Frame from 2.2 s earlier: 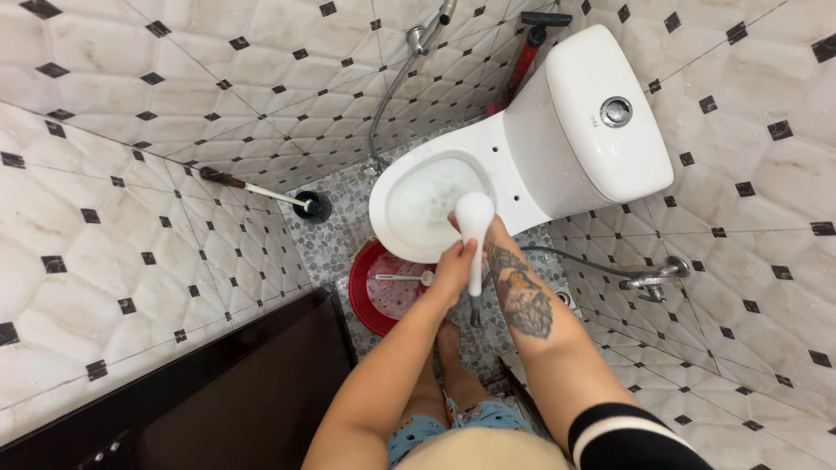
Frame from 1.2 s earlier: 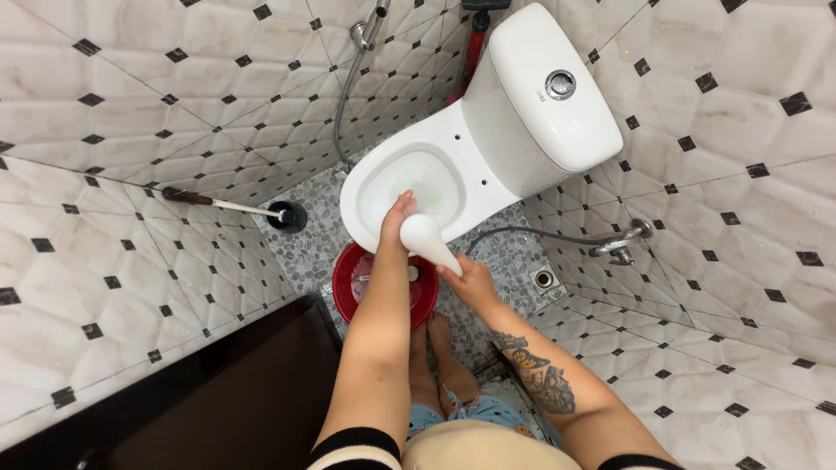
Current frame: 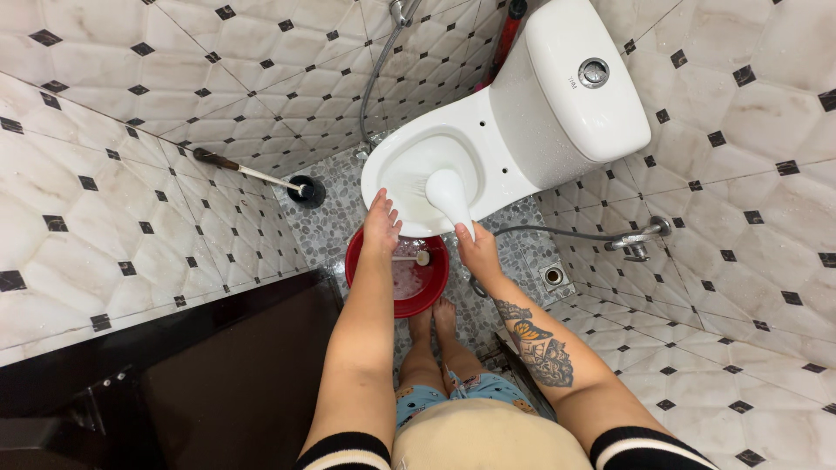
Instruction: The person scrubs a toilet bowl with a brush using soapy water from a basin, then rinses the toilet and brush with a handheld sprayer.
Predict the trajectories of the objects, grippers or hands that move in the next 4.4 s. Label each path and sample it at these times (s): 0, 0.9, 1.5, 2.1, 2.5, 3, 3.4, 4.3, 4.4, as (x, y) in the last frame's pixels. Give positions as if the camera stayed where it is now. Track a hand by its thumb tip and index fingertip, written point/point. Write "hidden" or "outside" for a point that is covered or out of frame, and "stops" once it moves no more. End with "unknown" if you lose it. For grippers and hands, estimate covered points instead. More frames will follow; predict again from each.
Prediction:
white handheld shower sprayer with grey hose: (449, 198) (479, 204) (482, 205) (484, 201) (490, 187) (438, 256) (527, 259) (599, 155) (602, 139)
left hand: (382, 195)/(382, 190) (408, 213)/(410, 205) (408, 213)/(411, 206) (410, 210)/(413, 203) (409, 210)/(412, 202) (401, 216)/(404, 209) (515, 273)/(517, 269) (595, 162)/(602, 175) (595, 145)/(603, 161)
right hand: (459, 225)/(456, 236) (483, 228)/(480, 241) (485, 228)/(481, 239) (488, 227)/(484, 239) (490, 215)/(486, 228) (451, 279)/(455, 275) (538, 285)/(518, 288) (612, 112)/(599, 114) (608, 125)/(592, 120)

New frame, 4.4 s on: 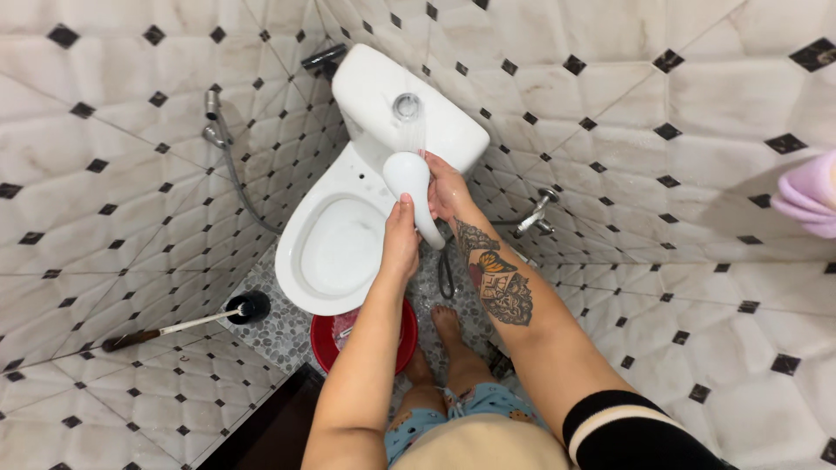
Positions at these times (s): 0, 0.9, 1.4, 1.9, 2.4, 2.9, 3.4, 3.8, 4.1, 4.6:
white handheld shower sprayer with grey hose: (411, 189) (505, 238) (479, 243) (455, 218) (504, 190) (453, 137) (290, 84) (329, 157) (337, 192) (348, 190)
left hand: (406, 200)/(428, 204) (500, 235)/(511, 248) (492, 250)/(491, 250) (472, 234)/(470, 219) (541, 229)/(536, 203) (498, 171)/(501, 153) (284, 89)/(292, 72) (321, 160)/(327, 156) (332, 201)/(341, 195) (340, 190)/(349, 191)
right hand: (431, 155)/(418, 157) (543, 217)/(538, 220) (516, 234)/(508, 242) (485, 266)/(501, 251) (539, 256)/(561, 238) (521, 231)/(533, 218) (495, 144)/(511, 134) (454, 134)/(459, 123) (409, 124)/(406, 120) (375, 116)/(369, 103)

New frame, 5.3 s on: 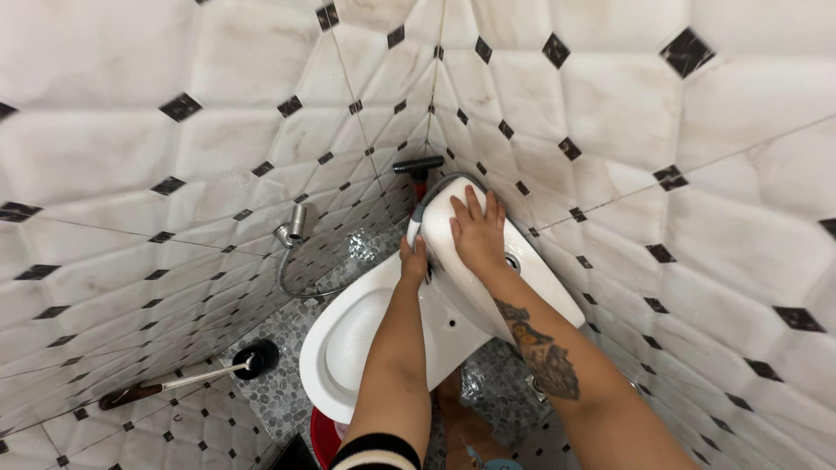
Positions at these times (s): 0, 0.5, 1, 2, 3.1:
white handheld shower sprayer with grey hose: (414, 235) (415, 242) (480, 238) (578, 304) hidden
left hand: (420, 234)/(404, 232) (422, 259)/(412, 249) (473, 227)/(463, 226) (559, 339)/(543, 323) (425, 409)/(427, 402)
right hand: (456, 221)/(454, 200) (451, 232)/(457, 206) (487, 280)/(508, 243) (572, 346)/(617, 328) (426, 409)/(425, 405)

